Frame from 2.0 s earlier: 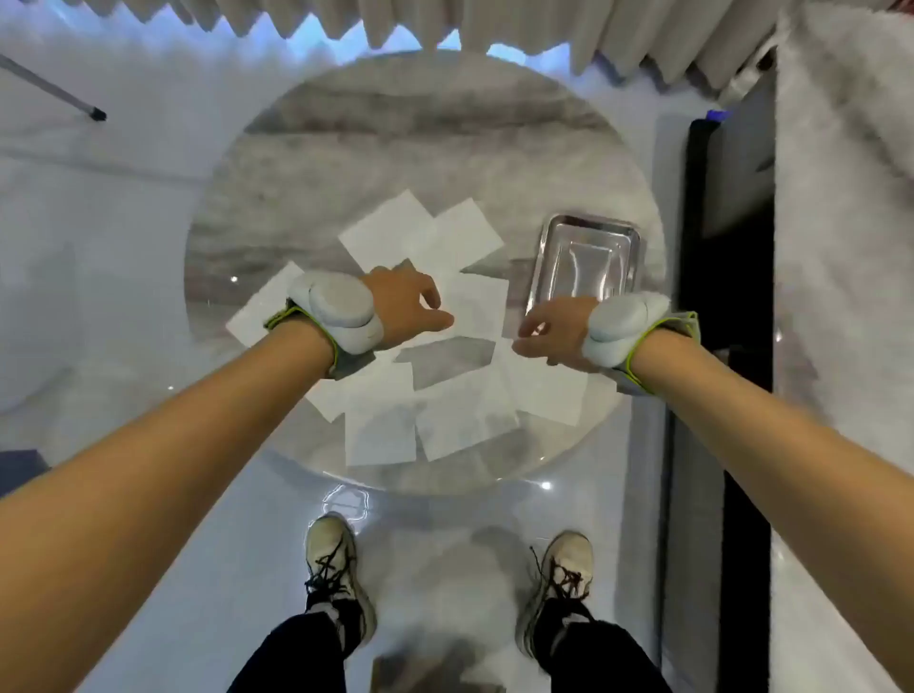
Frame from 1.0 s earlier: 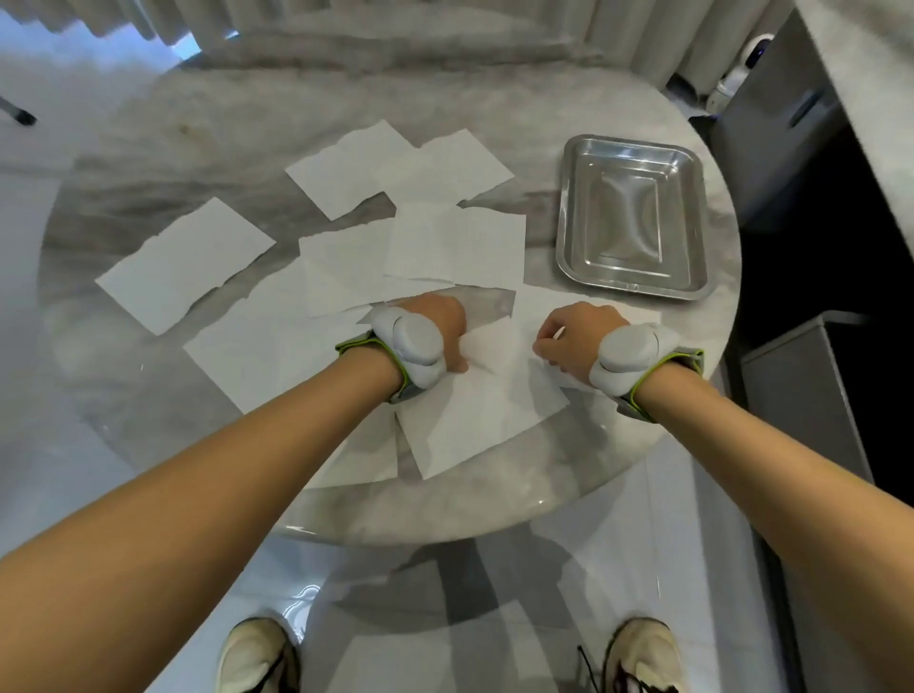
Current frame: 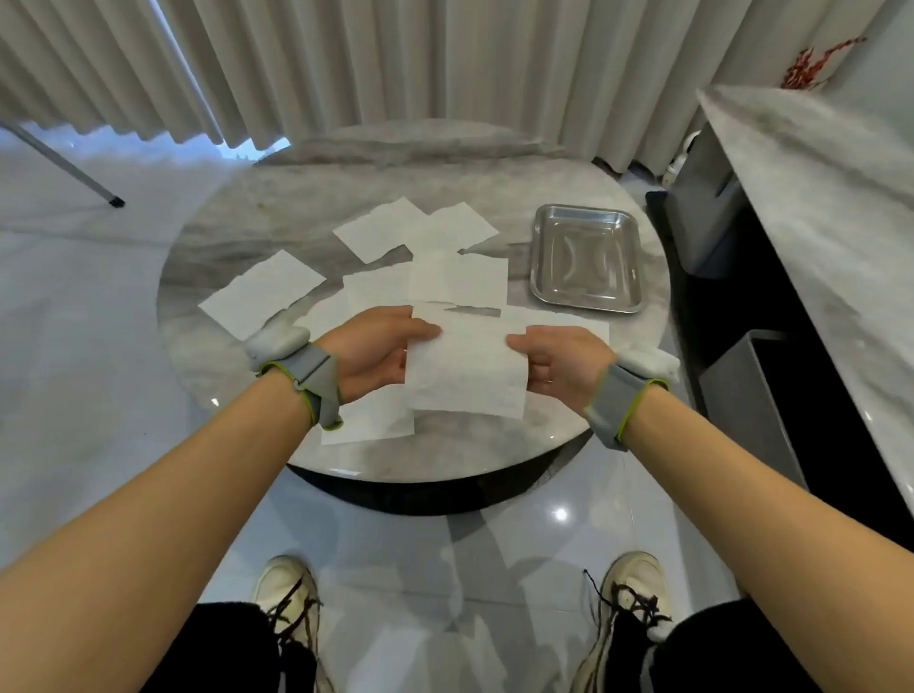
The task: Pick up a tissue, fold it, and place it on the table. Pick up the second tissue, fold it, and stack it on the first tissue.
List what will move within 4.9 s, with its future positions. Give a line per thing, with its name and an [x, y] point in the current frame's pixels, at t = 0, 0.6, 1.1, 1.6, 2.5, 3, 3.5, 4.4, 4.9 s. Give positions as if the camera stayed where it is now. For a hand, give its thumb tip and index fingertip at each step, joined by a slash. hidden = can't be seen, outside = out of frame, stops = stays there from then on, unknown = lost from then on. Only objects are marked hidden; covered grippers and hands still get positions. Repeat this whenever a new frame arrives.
white paper tissue: [466, 364] [459, 339] [471, 362] [469, 389] stops
white paper tissue: [557, 320] [557, 320] [557, 320] [557, 320] [529, 337] [460, 361] [463, 355] [457, 344] [472, 383]
left hand: [438, 334]/[452, 327] [418, 331]/[437, 319] [434, 356]/[442, 340] [452, 383]/[448, 369] [472, 325]/[465, 356] [449, 335]/[467, 334] [443, 331]/[452, 331] [415, 319]/[432, 331] [431, 395]/[443, 390]
right hand: [505, 345]/[512, 340] [509, 343]/[494, 329] [513, 361]/[495, 350] [568, 356]/[562, 350] [527, 337]/[533, 348] [467, 329]/[477, 340] [504, 334]/[507, 326] [507, 338]/[494, 339] [517, 390]/[499, 386]

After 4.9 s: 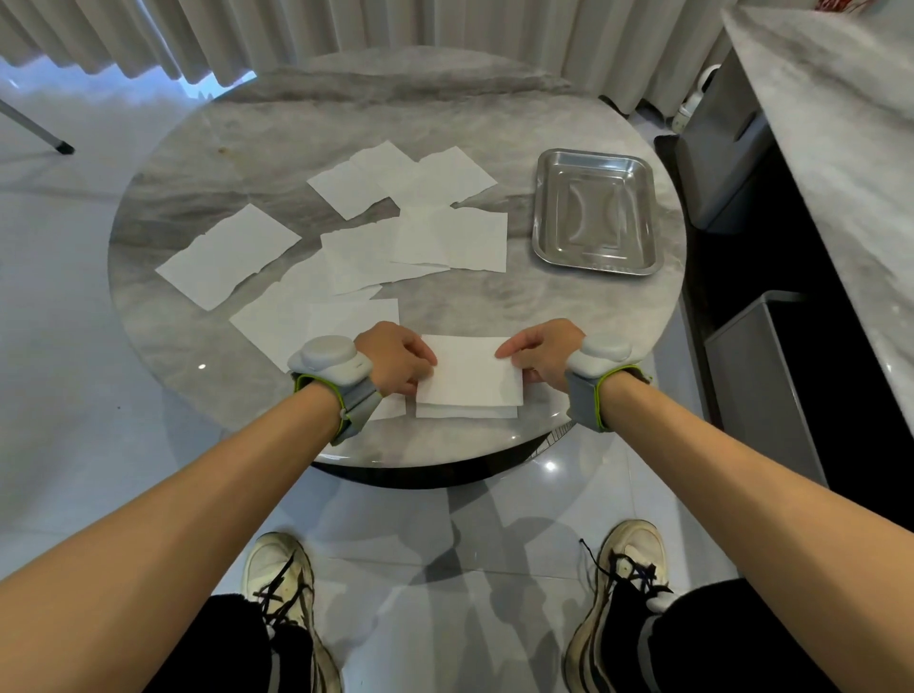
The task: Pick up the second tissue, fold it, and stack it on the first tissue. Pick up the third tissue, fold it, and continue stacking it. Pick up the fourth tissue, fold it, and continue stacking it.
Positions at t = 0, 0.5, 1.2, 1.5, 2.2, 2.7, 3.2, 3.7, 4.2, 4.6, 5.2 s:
white paper tissue: [470, 372] [471, 383] [472, 397] [472, 397] [472, 397] [472, 397] [472, 397] [472, 397] [472, 397] hidden hidden
white paper tissue: [357, 321] [357, 321] [358, 339] [372, 317] [488, 332] [460, 337] [458, 324] [459, 351] [471, 379] [476, 388] [476, 388]
white paper tissue: [288, 312] [288, 312] [288, 312] [288, 312] [288, 312] [288, 312] [288, 312] [288, 312] [288, 312] [288, 312] [313, 311]
left hand: [422, 373]/[435, 367] [426, 380]/[431, 378] [370, 405]/[365, 376] [379, 332]/[364, 340] [485, 360]/[483, 350] [424, 310]/[423, 311] [409, 318]/[422, 300] [418, 319]/[422, 321] [433, 347]/[435, 349] [414, 340]/[412, 343] [306, 347]/[297, 338]
right hand: [517, 364]/[498, 362] [515, 362]/[498, 364] [511, 343]/[503, 335] [503, 341]/[498, 341] [493, 306]/[477, 309] [488, 307]/[473, 312] [505, 320]/[488, 299] [495, 339]/[488, 333] [509, 386]/[501, 379] [515, 357]/[515, 365] [509, 346]/[502, 351]

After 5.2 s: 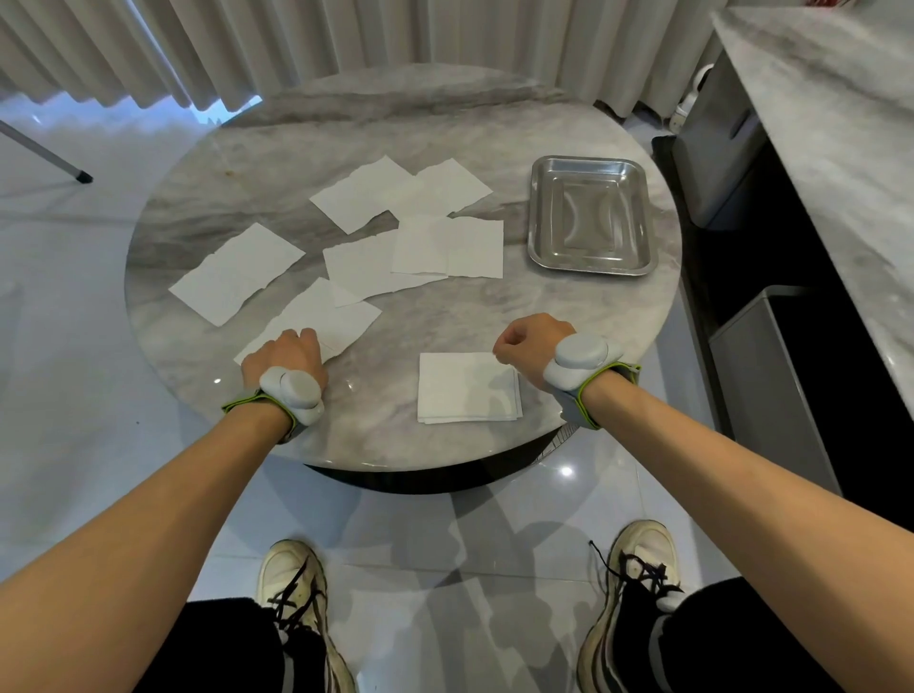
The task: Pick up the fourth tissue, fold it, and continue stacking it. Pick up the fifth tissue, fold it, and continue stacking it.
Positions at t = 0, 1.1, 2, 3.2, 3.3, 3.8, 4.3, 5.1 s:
white paper tissue: [311, 321] [459, 338] [452, 317] [468, 390] stops
white paper tissue: [448, 246] [448, 246] [448, 246] [448, 246] [448, 246] [448, 246] [453, 247] [456, 269]
left hand: [311, 358]/[302, 349] [417, 309]/[423, 307] [425, 298]/[420, 303] [416, 375]/[405, 365] [407, 359]/[399, 355] [457, 281]/[456, 256] [459, 261]/[461, 260] [425, 263]/[425, 265]
right hand: [504, 349]/[499, 354] [482, 297]/[477, 300] [478, 305]/[483, 314] [515, 360]/[512, 371] [518, 344]/[520, 354] [543, 319]/[543, 324] [569, 322]/[563, 324] [514, 275]/[504, 286]

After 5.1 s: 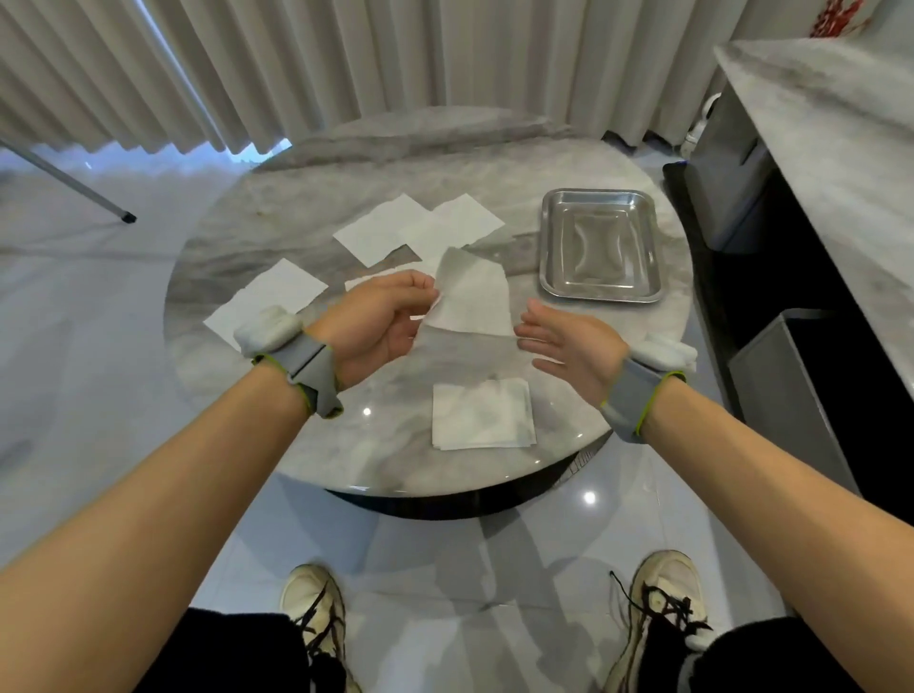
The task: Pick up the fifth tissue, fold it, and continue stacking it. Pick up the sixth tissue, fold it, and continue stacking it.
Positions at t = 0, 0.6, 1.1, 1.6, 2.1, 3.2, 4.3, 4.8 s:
white paper tissue: [468, 303] [503, 359] [486, 351] [483, 359] [480, 411] [482, 419] stops
white paper tissue: [383, 276] [383, 276] [383, 276] [383, 276] [383, 276] [409, 288] [449, 369] [495, 353]
left hand: [439, 299]/[439, 301] [472, 339]/[454, 300] [450, 332]/[448, 310] [444, 326]/[440, 331] [445, 401]/[434, 381] [393, 319]/[389, 311] [431, 348]/[456, 358] [452, 333]/[452, 322]
right hand: [524, 308]/[514, 317] [539, 324]/[540, 326] [505, 335]/[511, 319] [517, 333]/[524, 343] [526, 400]/[527, 380] [540, 362]/[538, 352] [503, 337]/[499, 346] [529, 323]/[545, 294]

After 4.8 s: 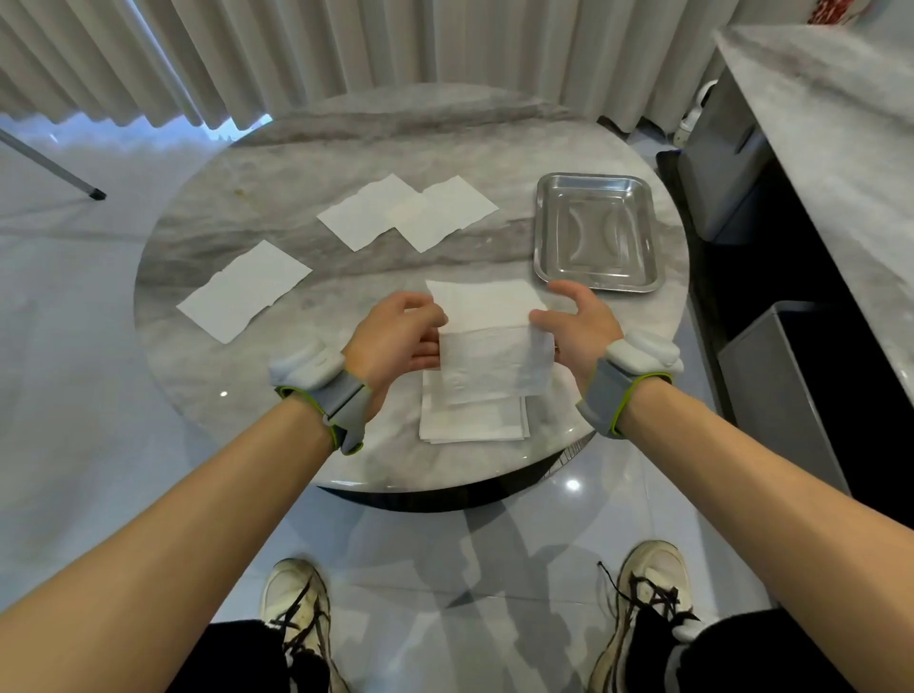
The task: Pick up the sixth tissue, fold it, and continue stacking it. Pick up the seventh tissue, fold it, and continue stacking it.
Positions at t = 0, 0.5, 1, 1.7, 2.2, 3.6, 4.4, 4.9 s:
white paper tissue: [491, 343] [478, 349] [473, 349] [471, 405] [484, 417] stops
white paper tissue: [244, 291] [244, 291] [244, 291] [244, 291] [244, 291] [295, 309] [478, 337] [467, 370]
left hand: [445, 321]/[444, 310] [448, 338]/[443, 316] [447, 317]/[434, 319] [428, 381]/[419, 368] [403, 364]/[393, 361] [293, 297]/[291, 314] [432, 321]/[445, 314] [454, 332]/[472, 337]
right hand: [525, 312]/[541, 282] [500, 339]/[498, 326] [510, 323]/[513, 325] [515, 382]/[511, 367] [522, 362]/[523, 364] [508, 349]/[504, 353] [533, 343]/[518, 328] [522, 336]/[504, 317]

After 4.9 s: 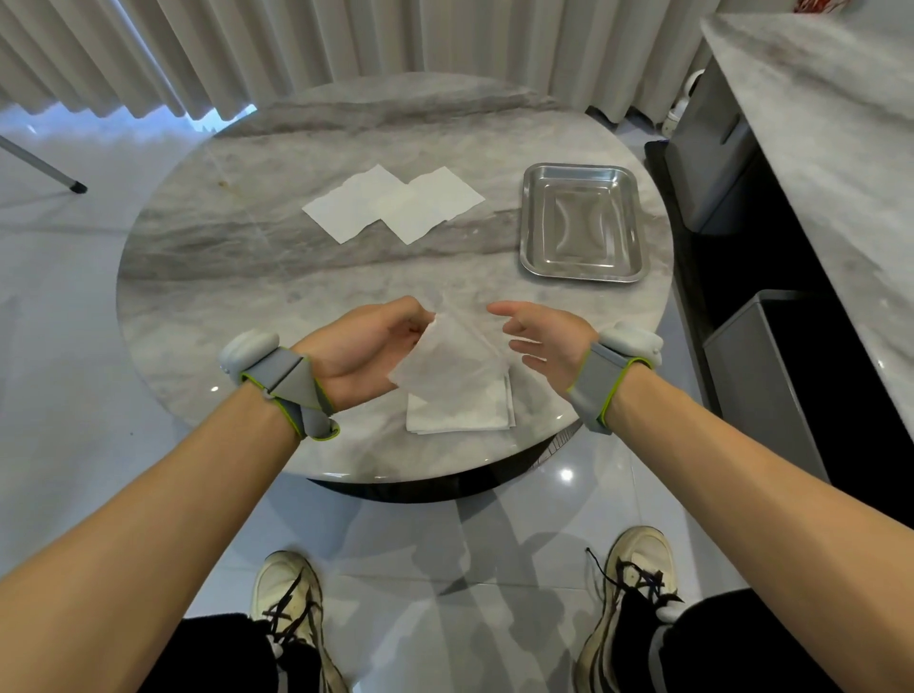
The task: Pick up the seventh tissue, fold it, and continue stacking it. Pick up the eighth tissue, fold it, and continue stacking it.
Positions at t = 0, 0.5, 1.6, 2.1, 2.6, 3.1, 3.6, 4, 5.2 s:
white paper tissue: [448, 360] [475, 350] [463, 350] [454, 390] [457, 394] stops
white paper tissue: [428, 204] [428, 204] [428, 204] [428, 204] [428, 204] [428, 204] [438, 209] [426, 238] [458, 344]
white paper tissue: [354, 203] [354, 203] [354, 203] [354, 203] [354, 203] [354, 203] [354, 203] [350, 216] [350, 222]
left hand: [436, 323]/[455, 328] [437, 321]/[461, 321] [423, 314]/[417, 319] [412, 379]/[402, 359] [412, 379]/[398, 364] [417, 271]/[406, 253] [425, 250]/[405, 237] [400, 260]/[393, 270] [425, 324]/[421, 291]
right hand: [505, 327]/[488, 308] [511, 312]/[498, 304] [491, 317]/[494, 319] [490, 374]/[496, 350] [499, 367]/[502, 357] [518, 311]/[515, 304] [531, 315]/[529, 306] [518, 326]/[517, 319] [478, 309]/[477, 301]

